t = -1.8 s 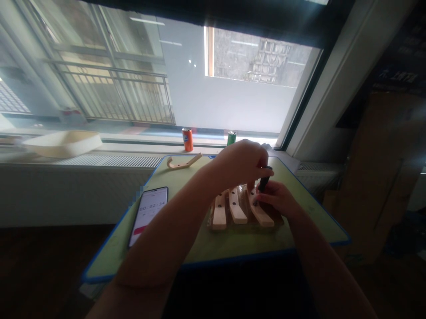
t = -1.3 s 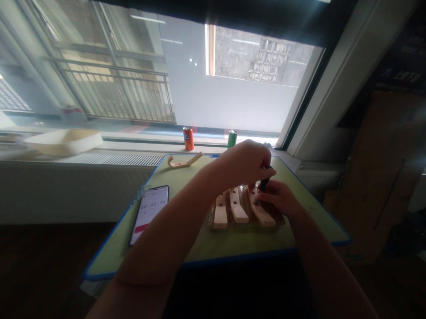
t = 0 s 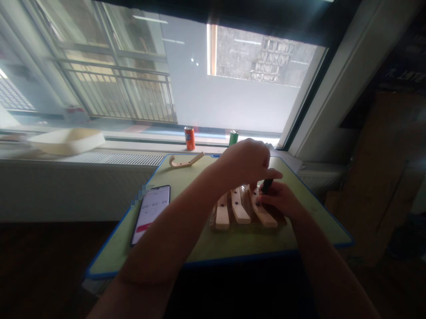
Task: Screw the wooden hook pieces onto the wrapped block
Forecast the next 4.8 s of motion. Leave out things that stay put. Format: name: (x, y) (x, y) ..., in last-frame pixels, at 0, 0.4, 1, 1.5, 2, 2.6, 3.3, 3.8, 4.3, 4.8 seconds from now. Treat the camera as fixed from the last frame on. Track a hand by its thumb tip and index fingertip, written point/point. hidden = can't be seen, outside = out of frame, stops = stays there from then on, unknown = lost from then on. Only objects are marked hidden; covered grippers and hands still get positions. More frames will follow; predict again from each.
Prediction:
left hand: (279, 173)/(265, 170) (275, 174)/(265, 172) (268, 171)/(274, 169) (287, 177)/(272, 165) (281, 177)/(278, 166) (275, 172)/(272, 174) (272, 174)/(268, 173) (281, 177)/(270, 171) (277, 178)/(268, 174) (273, 173)/(267, 178)

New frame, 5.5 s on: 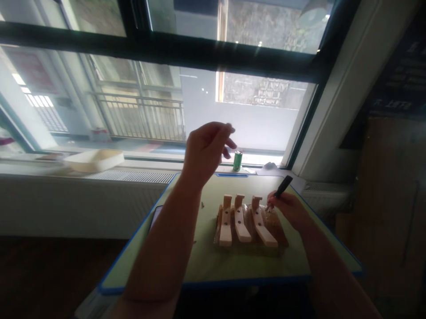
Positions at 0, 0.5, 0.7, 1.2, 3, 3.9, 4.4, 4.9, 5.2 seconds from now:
black-handled screwdriver: (281, 190) (276, 187) (275, 188) (271, 190) (275, 191) (280, 192) stops
curved wooden hook piece: (196, 185) (196, 185) (196, 185) (197, 182) (301, 218) (284, 227) stops
left hand: (231, 128)/(236, 134) (231, 144)/(226, 141) (226, 169)/(217, 162) (220, 183)/(210, 177) (284, 228)/(282, 221) unknown
right hand: (271, 199)/(270, 200) (276, 192)/(274, 191) (275, 193)/(273, 192) (273, 195)/(271, 195) (276, 197)/(273, 196) (273, 205)/(275, 201) stops

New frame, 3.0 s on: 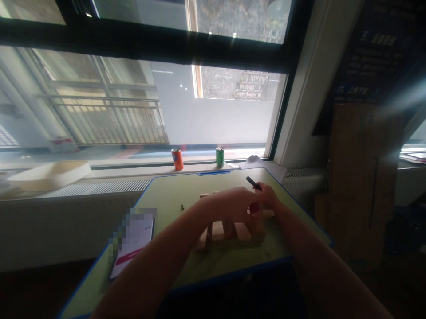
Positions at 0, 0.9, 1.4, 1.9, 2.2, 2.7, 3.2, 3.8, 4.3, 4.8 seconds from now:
black-handled screwdriver: (254, 184) (256, 186) (257, 187) (257, 187) (257, 187) (256, 187) (262, 184) (263, 180) stops
curved wooden hook piece: (264, 211) (256, 221) stops
right hand: (256, 190)/(254, 190) (250, 199)/(252, 194) (248, 197)/(255, 195) (249, 199)/(254, 196) (249, 199)/(254, 196) (249, 200)/(251, 199) (261, 193)/(260, 192) (260, 185)/(261, 187) (260, 185)/(259, 187) (259, 183)/(259, 181)

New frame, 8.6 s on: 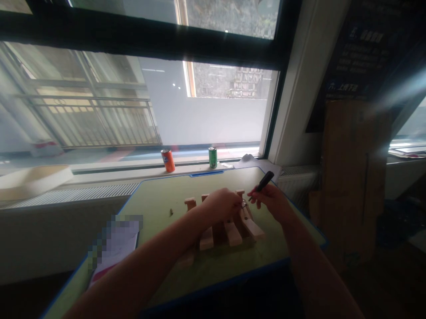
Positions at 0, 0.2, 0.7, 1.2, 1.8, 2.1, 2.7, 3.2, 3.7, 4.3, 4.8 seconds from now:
black-handled screwdriver: (262, 184) (261, 186) (254, 184) (249, 184) (243, 181) (242, 183) (244, 185) (249, 184) stops
left hand: (241, 208)/(240, 211) (241, 208)/(242, 210) (241, 208)/(240, 210) (239, 192)/(238, 194) (245, 181)/(249, 174) (247, 181)/(245, 177) (247, 179)/(249, 176) (249, 180)/(253, 174) (251, 181)/(257, 166) (254, 180)/(258, 169) (256, 183)/(259, 172)
right hand: (253, 194)/(252, 192) (252, 197)/(251, 195) (246, 195)/(245, 195) (243, 195)/(241, 195) (239, 195)/(238, 196) (241, 199)/(240, 196) (243, 200)/(241, 199) (244, 199)/(240, 198) (245, 200)/(239, 199) (244, 199)/(244, 202) (245, 199)/(244, 196)

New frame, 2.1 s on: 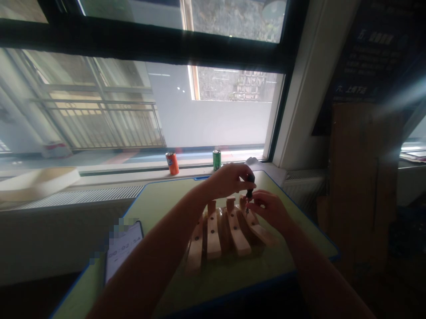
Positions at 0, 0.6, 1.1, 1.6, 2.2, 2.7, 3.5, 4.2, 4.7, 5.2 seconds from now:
black-handled screwdriver: (250, 189) (253, 190) (258, 189) (258, 189) (257, 190) stops
left hand: (255, 187)/(254, 182) (256, 185)/(258, 181) (258, 186)/(262, 179) (260, 187)/(266, 171) (263, 186)/(267, 174) (265, 189)/(268, 177) (262, 190)/(265, 180) (265, 191)/(263, 183) (263, 188)/(266, 180) (263, 194)/(263, 181)

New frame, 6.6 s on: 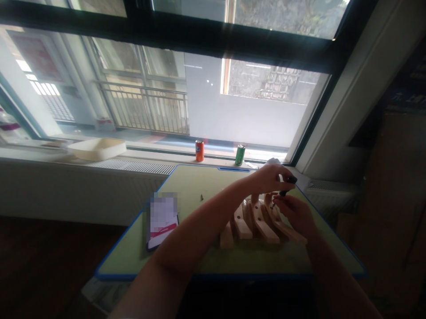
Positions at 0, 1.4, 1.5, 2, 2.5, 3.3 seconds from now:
left hand: (296, 188)/(296, 182) (293, 189)/(293, 184) (294, 190)/(292, 185) (294, 192)/(286, 185) (292, 187)/(298, 181) (295, 188)/(289, 182)

